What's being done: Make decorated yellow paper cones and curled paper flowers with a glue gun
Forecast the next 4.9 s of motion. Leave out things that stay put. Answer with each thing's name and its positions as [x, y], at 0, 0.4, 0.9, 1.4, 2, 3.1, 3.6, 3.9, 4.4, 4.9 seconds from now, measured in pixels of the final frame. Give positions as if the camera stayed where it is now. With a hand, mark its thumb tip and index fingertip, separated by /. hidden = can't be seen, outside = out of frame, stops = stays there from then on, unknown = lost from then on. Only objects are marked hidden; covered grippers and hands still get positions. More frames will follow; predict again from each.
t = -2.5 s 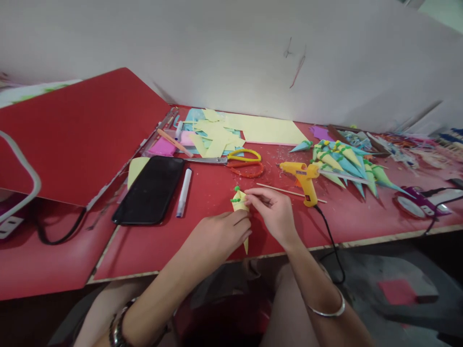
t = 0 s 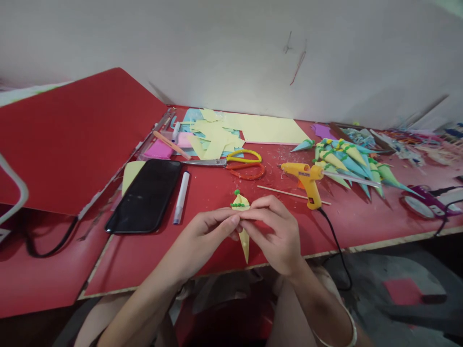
left hand: [240, 218]/[247, 233] [238, 218]/[240, 229] [256, 241]/[257, 244] [248, 237]/[249, 242] [247, 241]/[246, 244] [241, 246]/[247, 247] [189, 205]/[200, 199] [188, 212]/[186, 211] [190, 206]/[188, 210] [235, 216]/[239, 215]
right hand: [244, 220]/[236, 218] [269, 203]/[265, 205] [266, 195]/[260, 191] [262, 195]/[258, 188] [253, 201]/[247, 199] [248, 204]/[240, 203] [251, 204]/[242, 204] [251, 204]/[243, 206] [253, 203]/[245, 204] [243, 216]/[239, 218]

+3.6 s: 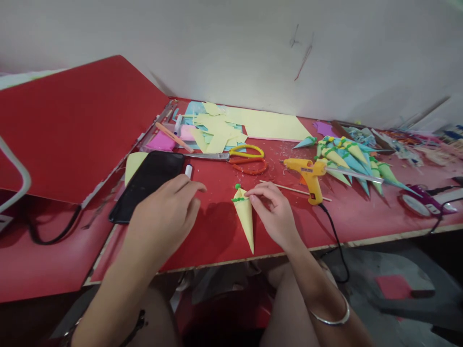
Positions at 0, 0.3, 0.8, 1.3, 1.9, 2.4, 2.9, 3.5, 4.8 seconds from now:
left hand: [193, 195]/[203, 191] [190, 204]/[188, 203] [193, 198]/[190, 202] [239, 207]/[242, 206] [232, 203]/[228, 202] [215, 210]/[212, 211] [246, 210]/[243, 209] [246, 219]/[245, 214] [233, 227]/[250, 209]
right hand: [253, 197]/[245, 197] [253, 197]/[246, 198] [256, 196]/[248, 197] [246, 207]/[243, 209] [264, 187]/[262, 189] [257, 194]/[254, 197] [248, 207]/[244, 201] [260, 192]/[256, 193] [248, 196]/[242, 193]

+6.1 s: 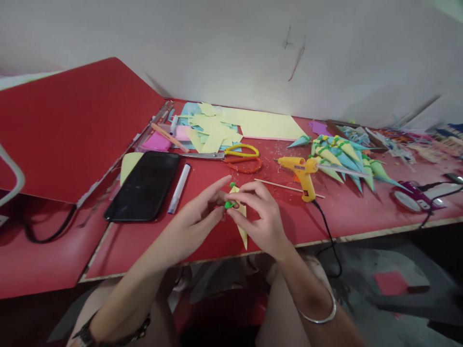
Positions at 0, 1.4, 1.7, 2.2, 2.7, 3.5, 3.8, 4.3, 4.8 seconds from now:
left hand: [224, 205]/[230, 178] [231, 221]/[241, 213] [232, 218]/[237, 217] [232, 221]/[236, 221] [231, 222]/[235, 221] [229, 224]/[234, 223] [231, 223]/[235, 223] [228, 199]/[230, 186] [236, 199]/[238, 188]
right hand: [232, 209]/[225, 200] [266, 183]/[258, 179] [256, 187]/[251, 181] [247, 191]/[242, 186] [237, 197]/[229, 196] [238, 195]/[232, 193] [241, 193]/[234, 192] [228, 211]/[224, 203] [238, 203]/[233, 206]

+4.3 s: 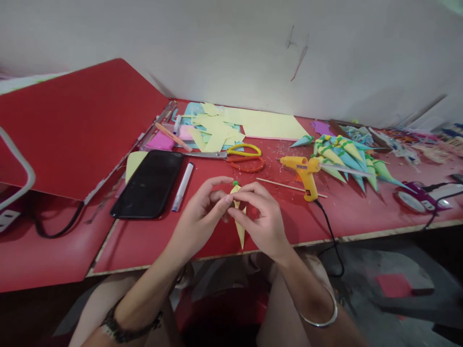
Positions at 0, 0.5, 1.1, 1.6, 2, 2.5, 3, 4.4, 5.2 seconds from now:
left hand: [231, 196]/[233, 184] [239, 197]/[240, 186] [234, 218]/[246, 212] [228, 216]/[232, 219] [225, 219]/[230, 223] [226, 220]/[231, 223] [225, 220]/[231, 221] [226, 220]/[230, 219] [220, 192]/[231, 187]
right hand: [231, 209]/[227, 200] [241, 201]/[236, 204] [261, 185]/[260, 185] [260, 184]/[255, 185] [248, 189]/[242, 185] [235, 195]/[229, 194] [234, 196]/[230, 195] [236, 195]/[230, 197] [223, 212]/[220, 208]

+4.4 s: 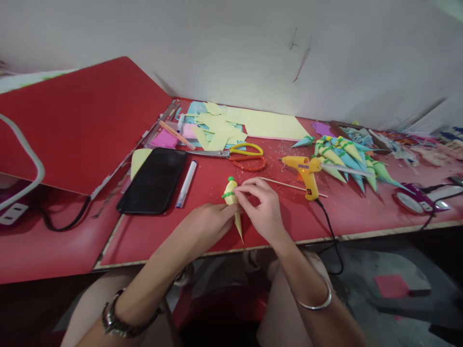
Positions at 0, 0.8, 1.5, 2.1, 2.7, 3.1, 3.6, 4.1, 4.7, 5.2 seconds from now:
left hand: [228, 217]/[232, 217] [224, 189]/[234, 185] [225, 191]/[235, 185] [230, 212]/[238, 207] [229, 213]/[237, 209] [229, 214]/[236, 210] [228, 216]/[235, 213] [228, 217]/[234, 214] [227, 216]/[232, 217] [221, 192]/[230, 180]
right hand: [239, 192]/[233, 194] [227, 208]/[224, 204] [271, 179]/[265, 179] [259, 184]/[255, 181] [248, 189]/[248, 188] [244, 190]/[239, 190] [239, 193]/[232, 190] [237, 194]/[234, 194] [236, 194]/[230, 195] [233, 201]/[228, 193]

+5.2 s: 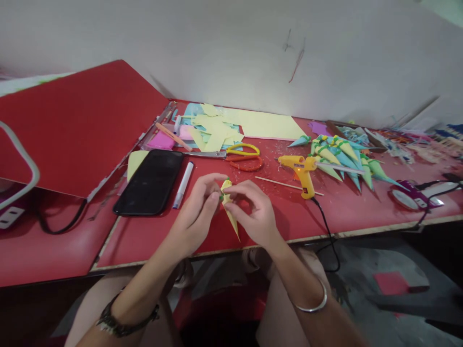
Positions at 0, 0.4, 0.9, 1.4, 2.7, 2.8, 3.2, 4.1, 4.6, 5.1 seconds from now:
left hand: [216, 192]/[226, 180] [228, 197]/[231, 175] [225, 200]/[234, 183] [220, 215]/[234, 210] [217, 218]/[228, 212] [217, 218]/[228, 212] [219, 218]/[228, 212] [218, 218]/[225, 215] [215, 204]/[224, 188] [212, 192]/[214, 180]
right hand: [229, 201]/[223, 193] [230, 202]/[224, 202] [262, 179]/[260, 179] [249, 186]/[242, 178] [243, 188]/[233, 181] [244, 188]/[233, 180] [236, 191]/[231, 190] [228, 193]/[222, 195] [234, 193]/[225, 191] [235, 194]/[235, 193]

